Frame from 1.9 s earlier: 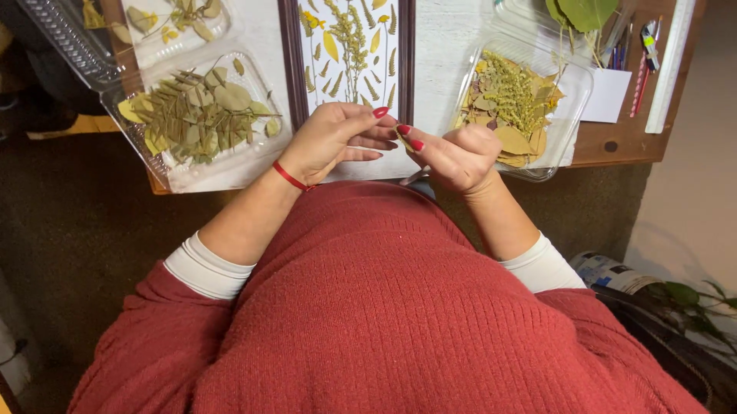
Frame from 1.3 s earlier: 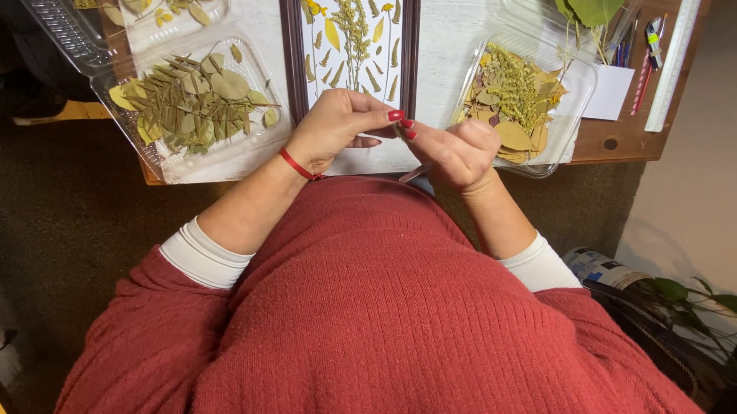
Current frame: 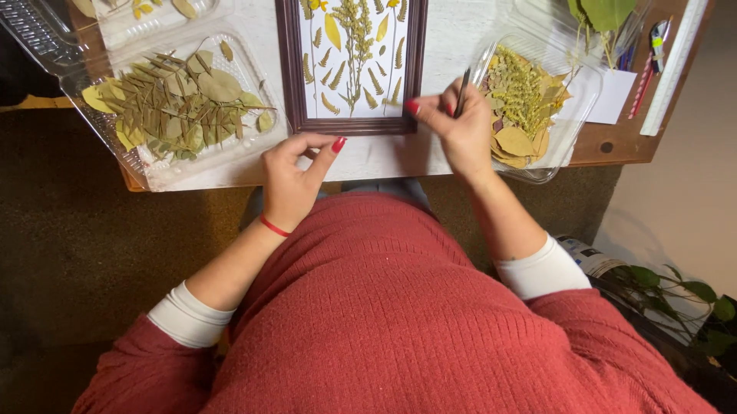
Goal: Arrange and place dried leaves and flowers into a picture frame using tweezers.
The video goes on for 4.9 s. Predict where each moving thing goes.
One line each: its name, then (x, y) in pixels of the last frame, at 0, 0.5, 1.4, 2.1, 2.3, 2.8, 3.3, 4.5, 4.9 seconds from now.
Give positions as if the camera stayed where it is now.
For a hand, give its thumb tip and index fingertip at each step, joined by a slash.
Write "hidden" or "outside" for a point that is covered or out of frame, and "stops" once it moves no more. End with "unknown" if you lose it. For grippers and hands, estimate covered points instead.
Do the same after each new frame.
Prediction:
metal tweezers: (462, 94) (423, 20) (424, 73) hidden hidden hidden hidden outside outside
small green fern leaflet: hidden (352, 85) (360, 82) (341, 18) (338, 5) outside outside outside (400, 1)
left hand: (334, 142)/(333, 142) (313, 91)/(317, 78) (359, 64)/(356, 51) (251, 93)/(239, 73) (214, 108)/(198, 91) (200, 114)/(184, 99) (200, 112)/(186, 97) (225, 114)/(210, 102) (291, 124)/(285, 112)
right hand: (418, 108)/(451, 114) (393, 48)/(430, 34) (374, 89)/(412, 92) unknown

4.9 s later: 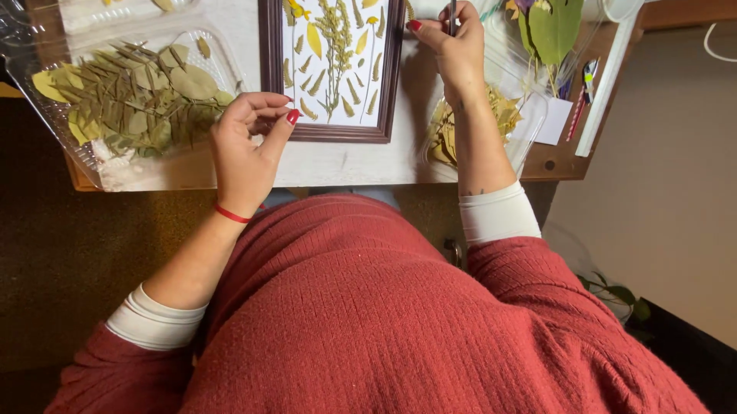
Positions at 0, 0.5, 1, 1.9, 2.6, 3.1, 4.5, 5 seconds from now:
metal tweezers: (453, 17) (437, 140) (379, 180) (433, 193) (432, 176) (418, 150) (372, 158) (374, 161)
small green fern leaflet: (410, 9) (415, 109) (344, 155) (333, 181) (348, 198) (317, 189) (331, 176) (345, 173)
left hand: (290, 117)/(284, 105) (292, 182)/(282, 185) (321, 173)/(322, 162) (314, 186)/(315, 182) (325, 194)/(325, 188) (302, 191)/(303, 186) (314, 184)/(315, 180) (322, 186)/(321, 177)
right hand: (420, 27)/(440, 15) (414, 132)/(433, 133) (348, 179)/(371, 172) (435, 189)/(410, 192) (414, 180)/(418, 168) (412, 152)/(408, 144) (362, 166)/(372, 152) (362, 165)/(373, 157)

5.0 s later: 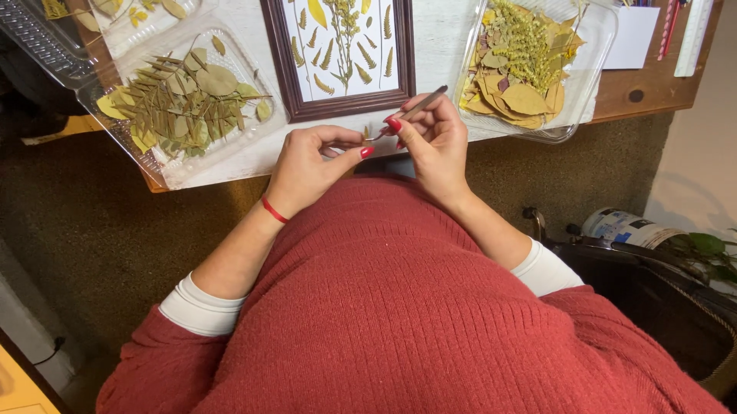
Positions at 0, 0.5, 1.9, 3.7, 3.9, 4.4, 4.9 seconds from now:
metal tweezers: (409, 113) (427, 120) hidden hidden outside outside outside
small green fern leaflet: (366, 131) (377, 116) hidden hidden outside outside outside
left hand: (360, 150)/(359, 142) (337, 174)/(333, 169) (332, 179)/(327, 164) (392, 202)/(379, 182) (401, 206)/(388, 181) (392, 204)/(381, 175) (402, 183)/(389, 156)
right hand: (396, 121)/(406, 109) (413, 118)/(426, 116) outside unknown

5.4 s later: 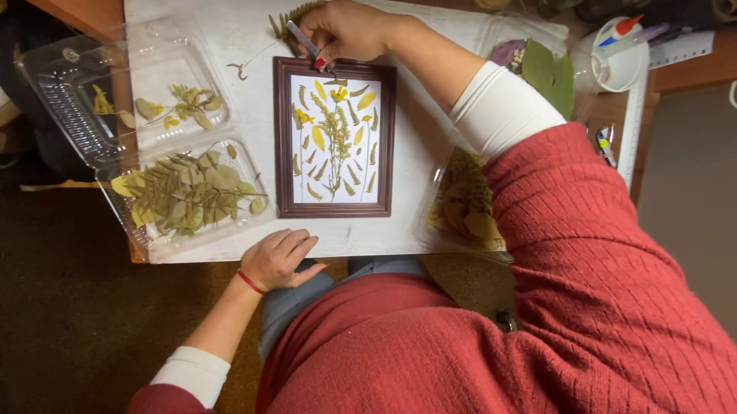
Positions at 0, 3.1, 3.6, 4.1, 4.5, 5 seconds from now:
metal tweezers: (307, 44) hidden hidden (501, 130) (519, 138) (622, 229)
small green fern leaflet: (335, 82) (329, 38) (329, 38) (329, 38) (329, 38) hidden
left hand: (321, 264)/(314, 238) (302, 247)/(296, 222) (303, 214)/(299, 209) (203, 39)/(202, 43) (139, 42)/(137, 53) unknown
right hand: (321, 64)/(309, 53) (512, 51)/(513, 56) (487, 31)/(492, 29) (497, 131)/(506, 124) (518, 138)/(525, 133) (613, 225)/(630, 222)

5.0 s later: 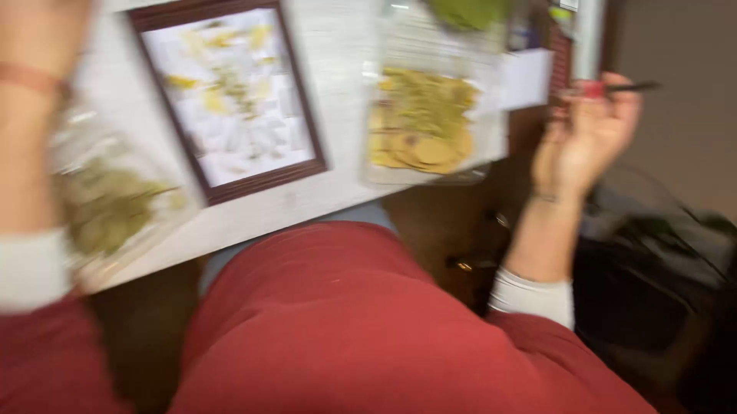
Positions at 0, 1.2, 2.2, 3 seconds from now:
metal tweezers: (608, 90) (519, 105) (533, 133) (519, 139)
right hand: (597, 88)/(618, 77) (513, 112)/(518, 107) (523, 135)/(524, 133) (509, 147)/(515, 143)

